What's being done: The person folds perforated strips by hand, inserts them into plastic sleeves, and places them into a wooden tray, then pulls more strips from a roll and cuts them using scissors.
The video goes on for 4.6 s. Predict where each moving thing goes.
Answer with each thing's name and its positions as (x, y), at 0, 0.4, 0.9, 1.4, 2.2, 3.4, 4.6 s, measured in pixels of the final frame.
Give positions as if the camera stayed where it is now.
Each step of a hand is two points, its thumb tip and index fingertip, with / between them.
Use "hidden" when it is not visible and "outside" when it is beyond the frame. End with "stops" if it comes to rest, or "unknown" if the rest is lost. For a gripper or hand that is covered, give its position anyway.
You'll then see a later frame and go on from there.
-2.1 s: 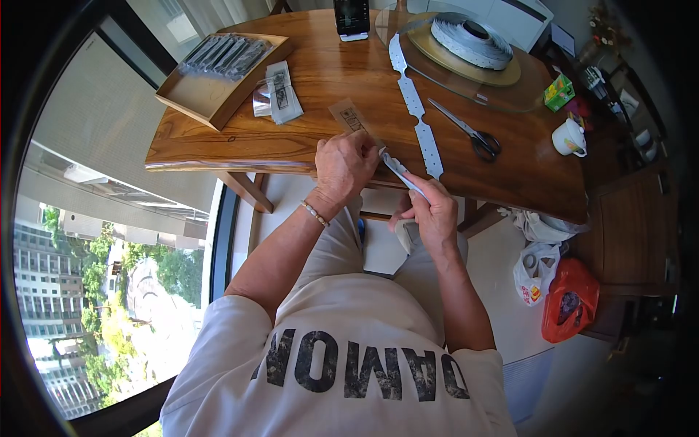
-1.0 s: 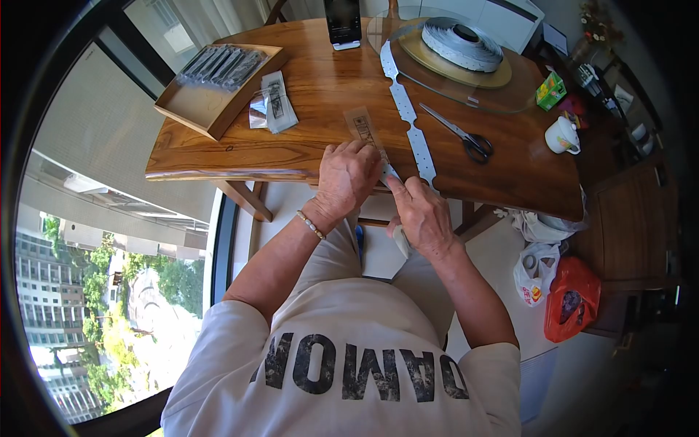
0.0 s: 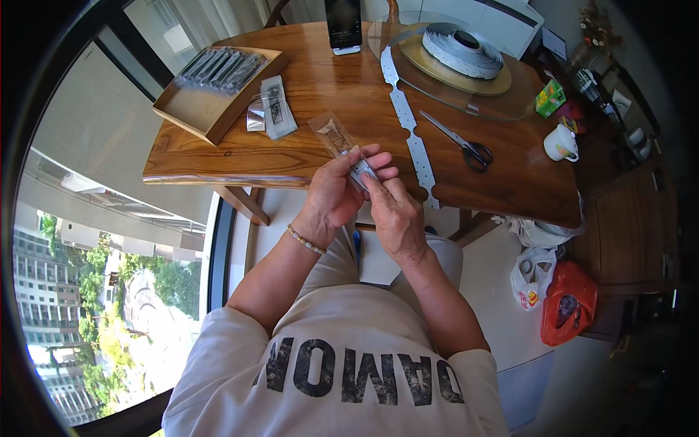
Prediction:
clear printed plastic sleeve: (341, 146) (331, 142) (351, 159) (350, 165) (359, 179) (359, 171) (211, 64)
folded perforated strip bundle: (364, 173) (355, 176) (359, 171) (361, 179) (363, 185) (361, 176) (211, 65)
left hand: (353, 148)/(377, 147) (344, 145)/(366, 144) (365, 166)/(391, 169) (357, 153)/(382, 161) (363, 166)/(390, 169) (352, 143)/(380, 149) (231, 57)/(223, 54)
right hand: (375, 195)/(367, 172) (373, 199)/(366, 177) (381, 201)/(374, 182) (378, 205)/(370, 186) (379, 211)/(372, 193) (372, 200)/(367, 202) (352, 148)/(350, 141)

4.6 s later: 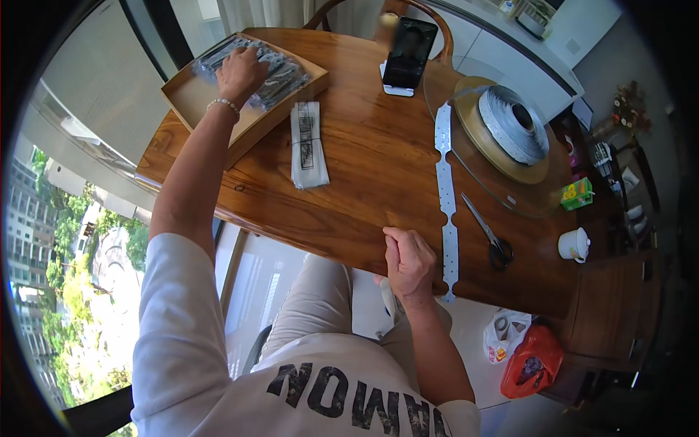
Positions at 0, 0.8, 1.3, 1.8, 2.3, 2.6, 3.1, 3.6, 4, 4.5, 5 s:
long white perforated strip: (448, 208) (448, 208) (443, 220) (441, 241) (428, 235) (383, 247) (350, 270) (411, 292) (408, 296) (407, 298) (360, 295)
roll of white perforated strip: (514, 126) (514, 126) (514, 126) (514, 126) (518, 129) (519, 134) (522, 141) (521, 139) (520, 143) (522, 144) (537, 166)
round glass turntable: (499, 137) (499, 137) (499, 137) (499, 137) (502, 141) (503, 145) (505, 150) (505, 153) (504, 158) (507, 159) (520, 176)
right hand: (391, 235)/(392, 229) (419, 317)/(415, 313) (458, 306)/(450, 301) (465, 313)/(454, 317) (423, 325)/(411, 329) (439, 306)/(419, 298) (380, 273)/(371, 277) (395, 345)/(389, 347) (391, 344)/(386, 346) (388, 343)/(383, 344) (404, 319)/(391, 317)

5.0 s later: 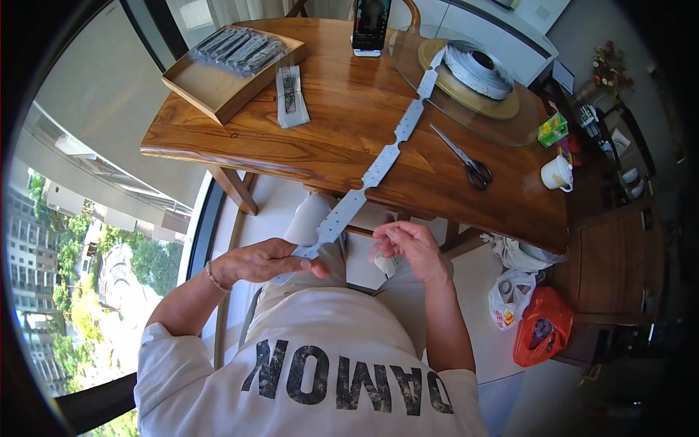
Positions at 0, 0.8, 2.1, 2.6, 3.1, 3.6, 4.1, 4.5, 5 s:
long white perforated strip: (343, 212) (307, 212) (360, 221) (360, 221) (346, 220) (324, 209) (380, 219) stops
roll of white perforated strip: (478, 70) (458, 71) (464, 79) (464, 79) (468, 75) stops
round glass turntable: (470, 86) (448, 90) (455, 99) (455, 99) (460, 94) stops
left hand: (309, 265)/(322, 272) (244, 311)/(252, 314) (353, 229)/(373, 243) (350, 215)/(375, 243) (347, 235)/(357, 248) (268, 298)/(278, 303) (362, 217)/(377, 232) (372, 227)/(390, 246) (372, 218)/(390, 245)
right hand: (387, 231)/(376, 234) (312, 219)/(308, 228) (345, 256)/(344, 259) (345, 257)/(346, 261) (354, 258)/(349, 264) (346, 191)/(340, 199) (371, 252)/(366, 257) (365, 252)/(361, 257) (365, 253)/(361, 258)

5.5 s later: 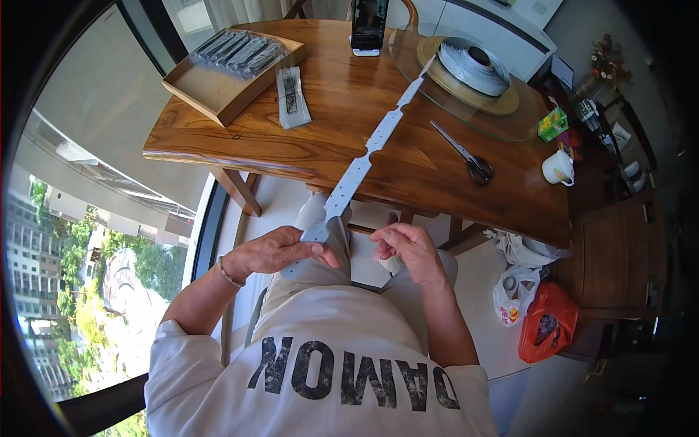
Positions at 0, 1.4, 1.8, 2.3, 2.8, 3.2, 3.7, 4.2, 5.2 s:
long white perforated strip: (339, 200) (386, 205) (387, 204) (387, 195) (410, 182) (411, 180) (415, 173) (415, 172) (384, 171)
left hand: (321, 250)/(333, 260) (384, 211)/(400, 226) (384, 203)/(401, 227) (391, 206)/(398, 226) (402, 210)/(404, 227) (406, 209)/(408, 229) (406, 204)/(400, 209) (408, 201)/(399, 218) (392, 168)/(399, 189)
right hand: (384, 231)/(374, 240) (379, 242)/(370, 243) (380, 242)/(374, 249) (384, 236)/(383, 247) (404, 197)/(388, 198) (404, 192)/(392, 193) (401, 178)/(385, 185) (405, 172)/(383, 182) (435, 180)/(420, 175)

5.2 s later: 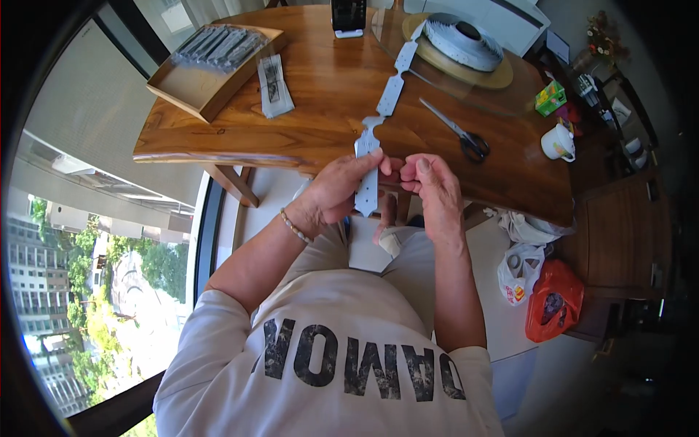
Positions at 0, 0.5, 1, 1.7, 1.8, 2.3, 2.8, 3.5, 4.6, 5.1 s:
long white perforated strip: (368, 153) (372, 162) (371, 166) (383, 147) (385, 150) (378, 141) (373, 154) (386, 152) (386, 169) (380, 164)
left hand: (376, 150)/(385, 171) (381, 161)/(389, 183) (384, 160)/(391, 179) (403, 149)/(405, 169) (404, 150)/(405, 170) (398, 145)/(403, 163) (382, 134)/(390, 153) (400, 147)/(405, 168) (382, 186)/(390, 178) (374, 188)/(384, 181)
right hand: (423, 159)/(408, 155) (369, 205)/(357, 202) (367, 222)/(359, 222) (369, 218)/(378, 201) (367, 216)/(380, 196) (374, 218)/(385, 206) (380, 214)/(390, 220) (386, 210)/(372, 212) (375, 210)/(362, 214) (381, 171)/(373, 169)

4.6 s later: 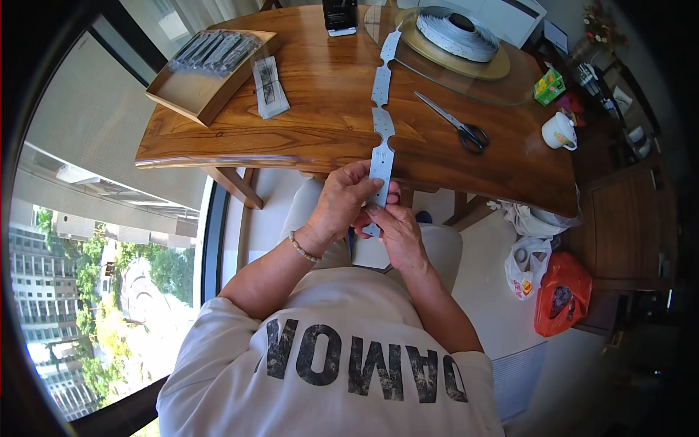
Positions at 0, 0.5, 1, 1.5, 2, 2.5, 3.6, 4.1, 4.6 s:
long white perforated strip: (381, 164) (374, 158) (367, 160) (368, 158) (366, 156) (350, 153) (363, 129) (345, 117) hidden
left hand: (378, 180)/(386, 172) (369, 183)/(380, 176) (362, 186)/(372, 177) (360, 183)/(367, 175) (357, 179)/(365, 170) (343, 177)/(354, 167) (349, 147)/(361, 129) (340, 130)/(351, 118) unknown
right hand: (372, 205)/(359, 210) (375, 165)/(368, 164) (365, 155)/(353, 158) (360, 165)/(350, 158) (361, 161)/(350, 155) (356, 140)/(340, 145) (400, 96)/(380, 92) (468, 135)/(470, 127) (475, 144)/(479, 135)

